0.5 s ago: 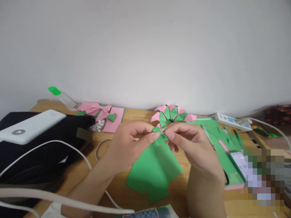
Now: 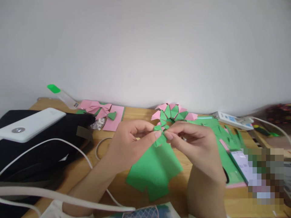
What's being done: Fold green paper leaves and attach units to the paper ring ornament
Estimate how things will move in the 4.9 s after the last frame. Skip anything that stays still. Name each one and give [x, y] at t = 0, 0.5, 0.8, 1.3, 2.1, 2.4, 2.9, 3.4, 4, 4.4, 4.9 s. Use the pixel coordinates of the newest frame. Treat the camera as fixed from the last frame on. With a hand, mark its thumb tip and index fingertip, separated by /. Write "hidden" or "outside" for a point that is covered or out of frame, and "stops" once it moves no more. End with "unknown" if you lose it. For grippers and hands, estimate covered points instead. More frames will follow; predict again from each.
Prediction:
small folded green paper leaf: [160, 134] [160, 133] [160, 135] [164, 127] [164, 128] [162, 130] [163, 135] [161, 132] stops
left hand: [160, 133]/[159, 143] [160, 129]/[157, 141] [158, 127]/[159, 139] [171, 136]/[173, 134] [158, 132]/[165, 121] [163, 135]/[165, 135] [163, 138]/[162, 141] [161, 133]/[159, 137] [160, 130]/[159, 133] [160, 132]/[160, 134] [163, 132]/[166, 130]
right hand: [165, 134]/[166, 139] [164, 129]/[165, 140] [164, 131]/[166, 142] [171, 125]/[172, 137] [171, 130]/[173, 138] [170, 131]/[171, 139] [171, 130]/[169, 138] [166, 127]/[166, 138] [177, 120]/[165, 131] [166, 128]/[165, 133] [168, 130]/[166, 135]

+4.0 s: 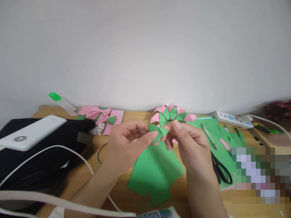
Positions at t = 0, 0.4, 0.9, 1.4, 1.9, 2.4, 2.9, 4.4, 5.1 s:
small folded green paper leaf: [157, 132] [158, 132] [158, 133] [153, 142] [155, 135] [157, 181] [159, 195] [139, 126] [139, 126]
rectangular green paper sheet: [151, 171] [151, 171] [151, 171] [151, 171] [151, 171] [151, 171] [151, 171] [147, 169] outside
left hand: [157, 133]/[156, 135] [158, 135]/[158, 137] [161, 134]/[163, 132] [151, 135]/[159, 141] [163, 135]/[156, 142] [170, 202]/[154, 199] [162, 211]/[153, 217] [136, 182]/[139, 159] [149, 185]/[156, 182]
right hand: [173, 122]/[162, 134] [163, 131]/[163, 135] [165, 133]/[164, 138] [161, 140]/[161, 145] [167, 137]/[166, 144] [165, 188]/[164, 194] [165, 203]/[166, 211] [152, 159]/[151, 150] [169, 207]/[157, 211]

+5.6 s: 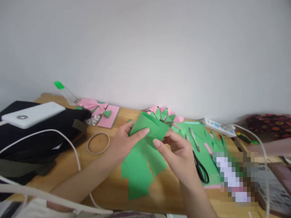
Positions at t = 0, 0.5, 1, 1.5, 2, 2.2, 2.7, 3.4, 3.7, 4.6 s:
rectangular green paper sheet: [149, 128] [149, 125] [142, 126] [142, 127] [141, 126] [141, 126] [138, 131] [137, 121] [132, 131] [128, 141]
right hand: [155, 140]/[155, 138] [156, 121]/[159, 130] [159, 123]/[157, 120] [158, 126]/[159, 128] [158, 129]/[159, 131] [158, 129]/[160, 130] [158, 128]/[160, 134] [156, 129]/[162, 139] [146, 142]/[153, 149] [154, 136]/[149, 139]

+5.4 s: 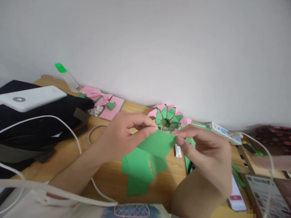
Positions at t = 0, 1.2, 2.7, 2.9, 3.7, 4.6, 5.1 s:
rectangular green paper sheet: [158, 143] [168, 118] [157, 153] [159, 153] [155, 156] [154, 164] [154, 165]
left hand: [155, 127]/[157, 131] [160, 135]/[163, 136] [154, 134]/[156, 131] [155, 133]/[152, 136] [158, 135]/[156, 138] [157, 133]/[159, 134] [156, 134]/[157, 136]
right hand: [177, 137]/[176, 139] [181, 118]/[179, 115] unknown

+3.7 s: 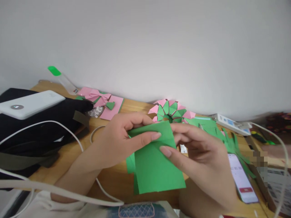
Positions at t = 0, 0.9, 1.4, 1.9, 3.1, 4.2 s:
rectangular green paper sheet: [157, 157] [155, 168] [155, 168] [153, 153] [155, 147] [154, 139]
left hand: [159, 134]/[158, 138] [158, 133]/[160, 133] [157, 133]/[158, 135] [157, 133]/[158, 134] [157, 133]/[156, 135] [155, 128]/[158, 133]
right hand: [161, 147]/[164, 129] [173, 170]/[170, 130] [166, 161]/[166, 132] [164, 139]/[164, 147] [169, 138]/[169, 148] [164, 131]/[161, 132]

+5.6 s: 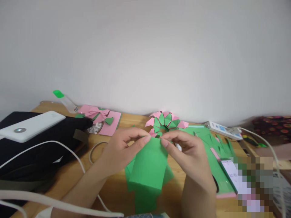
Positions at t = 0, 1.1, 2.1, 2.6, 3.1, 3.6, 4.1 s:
rectangular green paper sheet: [151, 162] [155, 134] [153, 132] [146, 133] [144, 134] [149, 146] [153, 148]
left hand: [149, 137]/[153, 144] [158, 140]/[145, 136] [147, 131]/[147, 133] [150, 132]/[152, 135] [146, 130]/[150, 137] [152, 138]/[152, 143] [152, 141]/[155, 150]
right hand: [163, 140]/[161, 142] [146, 142]/[149, 132] [146, 159]/[152, 124] [159, 138]/[153, 123] [149, 151]/[149, 125] [159, 140]/[160, 136] [161, 141]/[162, 139]

